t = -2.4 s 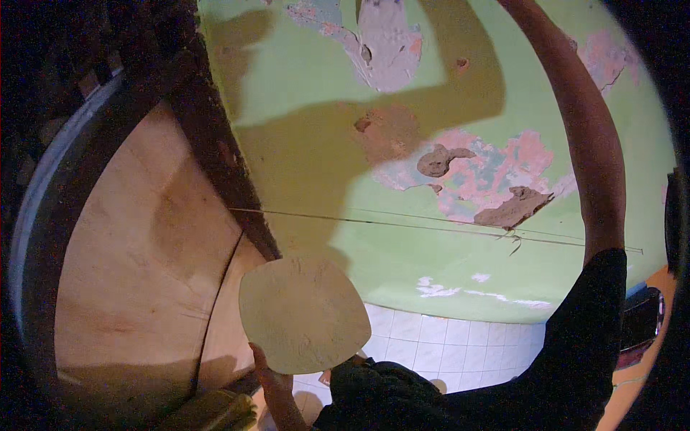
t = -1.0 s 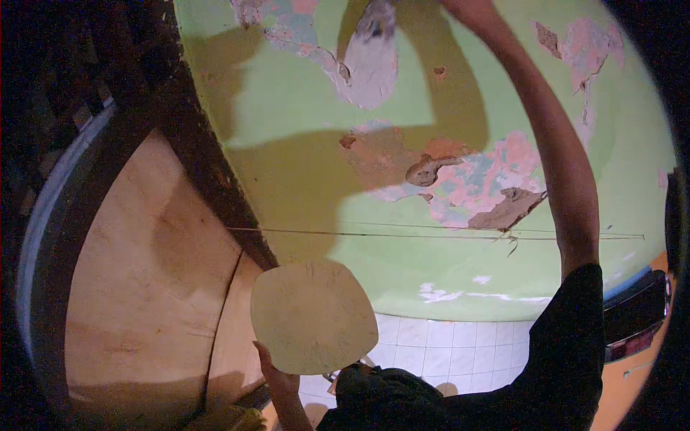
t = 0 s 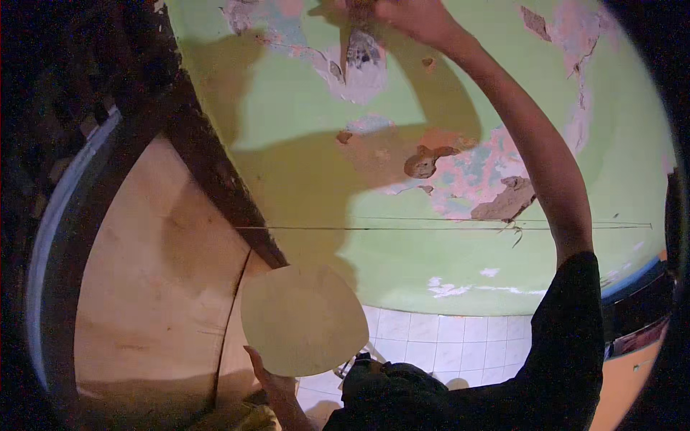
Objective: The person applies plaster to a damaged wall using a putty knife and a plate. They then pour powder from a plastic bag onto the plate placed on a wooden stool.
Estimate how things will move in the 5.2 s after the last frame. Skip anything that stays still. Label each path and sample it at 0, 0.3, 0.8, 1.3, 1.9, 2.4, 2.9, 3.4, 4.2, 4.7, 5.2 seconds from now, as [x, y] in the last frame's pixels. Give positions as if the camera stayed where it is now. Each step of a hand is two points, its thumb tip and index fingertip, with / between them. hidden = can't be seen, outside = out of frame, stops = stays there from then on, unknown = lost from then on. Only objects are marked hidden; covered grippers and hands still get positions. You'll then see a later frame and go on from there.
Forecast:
white rounded square plate: [304, 320] [314, 321] [314, 320] [315, 317] [321, 309] [321, 311] [317, 315] [312, 318] [303, 324] [307, 319] [308, 319]
putty knife with green handle: [363, 39] [376, 14] [338, 46] [340, 54] [389, 4] [375, 8] [376, 5] [382, 13] [360, 21] [361, 29] [361, 23]
left hand: [245, 349]/[260, 326] [253, 347]/[271, 326] [253, 350]/[273, 331] [254, 347]/[272, 327] [259, 335]/[277, 314] [260, 339]/[281, 319] [256, 345]/[275, 324] [252, 348]/[271, 327] [247, 359]/[265, 338] [249, 355]/[265, 333] [249, 351]/[267, 329]
right hand: outside outside [316, 1]/outside [323, 14]/outside outside outside outside outside outside outside outside

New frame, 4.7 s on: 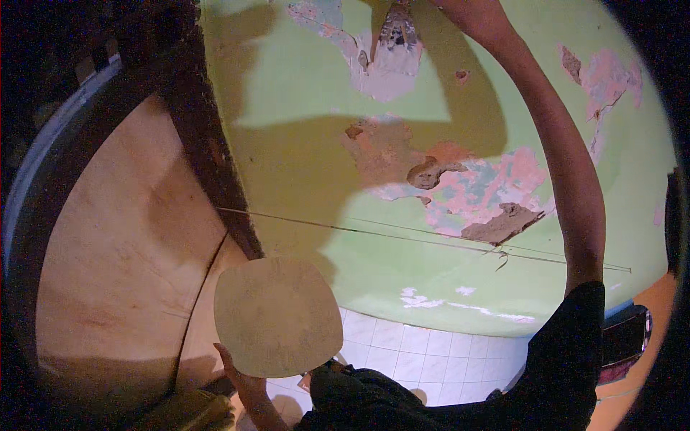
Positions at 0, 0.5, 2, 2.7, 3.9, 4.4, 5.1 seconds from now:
white rounded square plate: [278, 317] [279, 316] [285, 311] [284, 312] [264, 323] [264, 326] [258, 324]
putty knife with green handle: [399, 24] [400, 18] [433, 20] [380, 13] [347, 121] [340, 83] [319, 80]
left hand: [215, 349]/[232, 327] [215, 344]/[235, 323] [215, 340]/[238, 318] [219, 336]/[240, 318] [205, 349]/[221, 329] [214, 378]/[211, 346] [201, 351]/[218, 329]
right hand: outside outside outside outside [272, 171]/[222, 157] [279, 130]/[234, 112] [243, 121]/[209, 96]

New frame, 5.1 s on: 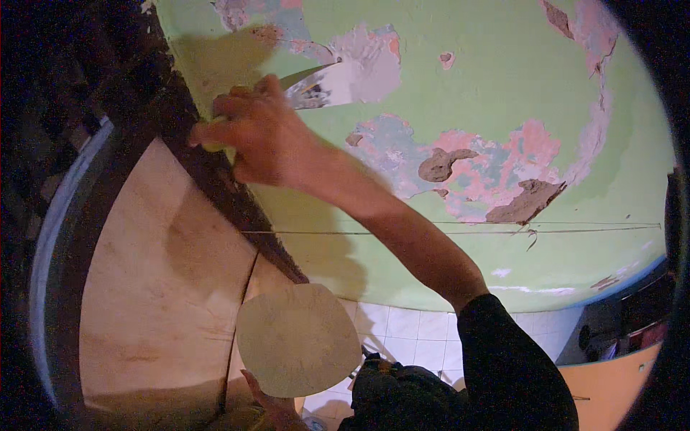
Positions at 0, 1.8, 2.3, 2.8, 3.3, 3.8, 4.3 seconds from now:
white rounded square plate: [296, 339] [305, 335] [308, 336] [300, 335] [301, 333] [303, 334] [309, 333]
putty knife with green handle: [300, 97] [295, 82] [278, 136] [376, 150] [379, 80] [389, 69] [390, 69]
left hand: [243, 373]/[259, 349] [258, 378]/[264, 354] [257, 378]/[266, 358] [248, 366]/[262, 348] [256, 365]/[264, 348] stops
right hand: [236, 156]/[196, 142] [218, 131]/[182, 111] [226, 210]/[196, 208] [413, 207]/[402, 206] [442, 110]/[464, 80] [449, 90]/[467, 83] [452, 89]/[472, 81]

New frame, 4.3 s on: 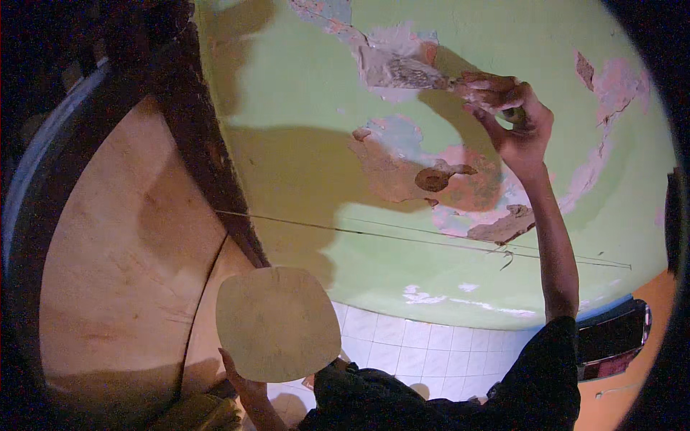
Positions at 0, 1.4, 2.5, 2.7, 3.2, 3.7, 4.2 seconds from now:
putty knife with green handle: [424, 77] [462, 96] [426, 90] [477, 74] [484, 54] [491, 42] [435, 21]
left hand: [219, 352]/[235, 333] [223, 338]/[242, 317] [229, 345]/[246, 327] [225, 355]/[238, 333] [221, 357]/[235, 336] [224, 360]/[239, 339] [228, 362]/[243, 342]
right hand: [476, 110]/[498, 108] [492, 126]/[514, 129] [475, 108]/[498, 104] [512, 97]/[534, 94] [524, 72]/[551, 74] [540, 51]/[561, 58] outside

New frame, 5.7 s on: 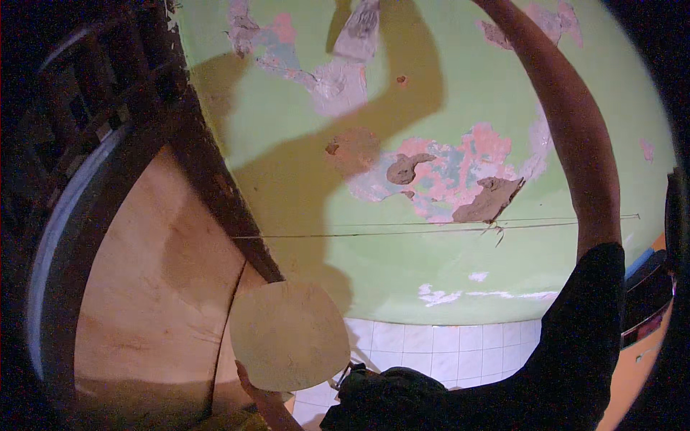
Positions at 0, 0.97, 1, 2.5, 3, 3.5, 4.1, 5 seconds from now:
white rounded square plate: [289, 335] [301, 334] [302, 333] [295, 320] [296, 310] [314, 305] [407, 272] [415, 263]
putty knife with green handle: [364, 17] [386, 55] [388, 54] [405, 142] [440, 101] [448, 115] [477, 281] [523, 284]
left hand: [237, 364]/[247, 349] [248, 359]/[261, 344] [248, 358]/[261, 345] [241, 342]/[253, 327] [239, 329]/[249, 315] [255, 326]/[268, 307] [339, 307]/[357, 282] [347, 264]/[370, 247]
right hand: outside [431, 13]/[440, 22] [431, 19]/[437, 30] [461, 145]/[463, 148] [476, 140]/[491, 140] [487, 150]/[495, 145] [509, 295]/[525, 282] [543, 304]/[553, 290]

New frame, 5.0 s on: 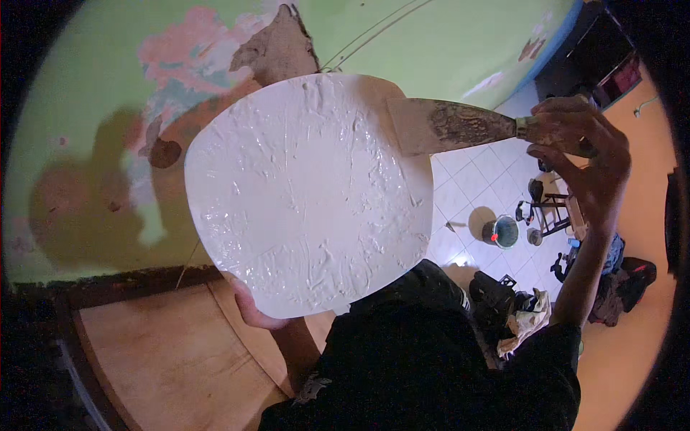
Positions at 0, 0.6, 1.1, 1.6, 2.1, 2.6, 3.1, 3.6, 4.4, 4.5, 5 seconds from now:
white rounded square plate: [309, 194] [320, 196] [315, 196] [292, 193] [272, 196] [228, 211] [193, 225] [157, 248] [162, 249] [153, 270] [195, 247]
putty knife with green handle: [485, 126] [456, 59] [421, 50] [469, 32] [460, 74] [383, 148] [340, 206] [345, 258] [314, 272] [312, 287] [311, 277]
left hand: [232, 279]/[243, 228] [216, 293]/[230, 227] [200, 302]/[228, 237] [209, 306]/[205, 273] [252, 321]/[198, 312] [262, 291]/[189, 324] [259, 288]/[179, 323] [236, 270]/[186, 341] [290, 311]/[224, 357] [302, 336]/[229, 385] [336, 360]/[273, 401]
right hand: [536, 145]/[544, 119] [536, 64]/[523, 32] [446, 4]/[464, 12] [530, 49]/[521, 16] [533, 83]/[529, 50] [464, 144]/[463, 112] [405, 213]/[409, 181] [395, 293]/[417, 269] [360, 304]/[371, 283] [366, 322]/[378, 300] [371, 314]/[393, 296]

